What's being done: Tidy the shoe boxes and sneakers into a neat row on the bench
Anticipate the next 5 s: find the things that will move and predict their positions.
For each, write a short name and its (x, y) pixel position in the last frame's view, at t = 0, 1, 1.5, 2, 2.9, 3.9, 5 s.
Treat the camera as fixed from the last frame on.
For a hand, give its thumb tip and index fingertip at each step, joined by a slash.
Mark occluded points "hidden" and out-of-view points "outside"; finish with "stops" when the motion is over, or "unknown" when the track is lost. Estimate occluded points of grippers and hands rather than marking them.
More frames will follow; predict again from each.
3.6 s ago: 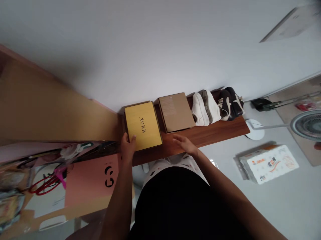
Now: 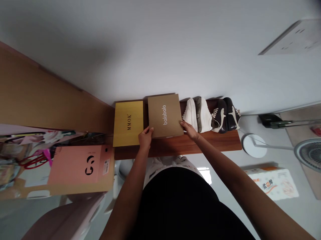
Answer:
left hand: (153, 129)/(150, 126) (154, 127)/(150, 124) (193, 129)/(185, 119) (193, 134)/(188, 129) (194, 131)/(193, 127) (203, 130)/(203, 125) (222, 126)/(221, 126)
right hand: (181, 123)/(179, 121) (178, 124)/(178, 121) (206, 124)/(208, 121) (203, 131)/(206, 127) (200, 129)/(200, 125) (213, 127)/(211, 124) (228, 127)/(228, 124)

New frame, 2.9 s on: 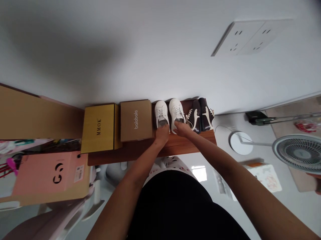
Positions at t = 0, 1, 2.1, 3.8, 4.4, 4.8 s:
left hand: (169, 133)/(168, 129) (177, 133)/(177, 127) (196, 128)/(196, 127) (86, 147)/(87, 147) (111, 158)/(115, 153) (114, 161)/(117, 153)
right hand: (174, 131)/(175, 127) (186, 129)/(185, 126) (203, 128)/(204, 125) (142, 135)/(144, 135) (130, 146)/(130, 145) (133, 145)/(131, 142)

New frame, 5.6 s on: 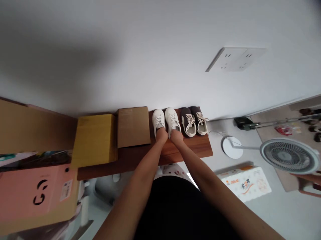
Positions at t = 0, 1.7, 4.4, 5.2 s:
yellow MMOK shoe box: (94, 139) (94, 139) (99, 140) (84, 143)
white sneaker: (173, 121) (177, 130) stops
right hand: (172, 135)/(171, 135) (206, 128)/(205, 131) (104, 145)/(111, 143) (95, 151)/(104, 146)

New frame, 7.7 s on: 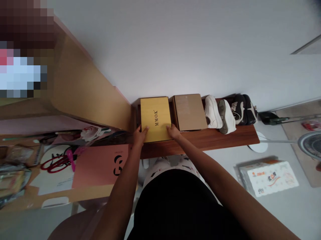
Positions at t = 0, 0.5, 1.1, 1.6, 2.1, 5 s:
left hand: (148, 128)/(145, 124) (158, 121)/(151, 116) (179, 116)/(176, 117) (181, 116)/(176, 117) (188, 121)/(181, 117) (181, 121)/(173, 116)
right hand: (166, 126)/(167, 124) (182, 124)/(183, 119) (201, 116)/(200, 114) (202, 115)/(199, 118) (199, 118)/(193, 117) (202, 118)/(199, 115)

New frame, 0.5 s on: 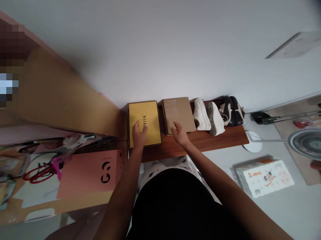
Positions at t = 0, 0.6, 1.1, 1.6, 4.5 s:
left hand: (146, 126)/(139, 121) (169, 120)/(166, 121) (170, 120)/(166, 121) (175, 125)/(169, 121) (170, 125)/(163, 120)
right hand: (170, 128)/(172, 122) (190, 119)/(190, 117) (191, 117)/(189, 121) (188, 121)/(184, 120) (190, 121)/(189, 118)

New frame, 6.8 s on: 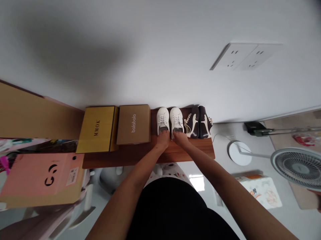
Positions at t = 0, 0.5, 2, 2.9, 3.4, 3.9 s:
yellow MMOK shoe box: (97, 129) (97, 129) (97, 129) (97, 129) (97, 129) (83, 128)
brown balabala shoe box: (134, 124) (134, 124) (134, 124) (134, 124) (134, 124) (141, 125)
left hand: (168, 138)/(168, 135) (168, 136)/(169, 135) (196, 134)/(195, 134) (196, 137)/(195, 134) (108, 156)/(110, 158) (89, 154)/(86, 150)
right hand: (174, 140)/(174, 137) (172, 137)/(172, 137) (202, 136)/(203, 135) (200, 134)/(203, 129) (146, 149)/(144, 155) (132, 148)/(145, 145)

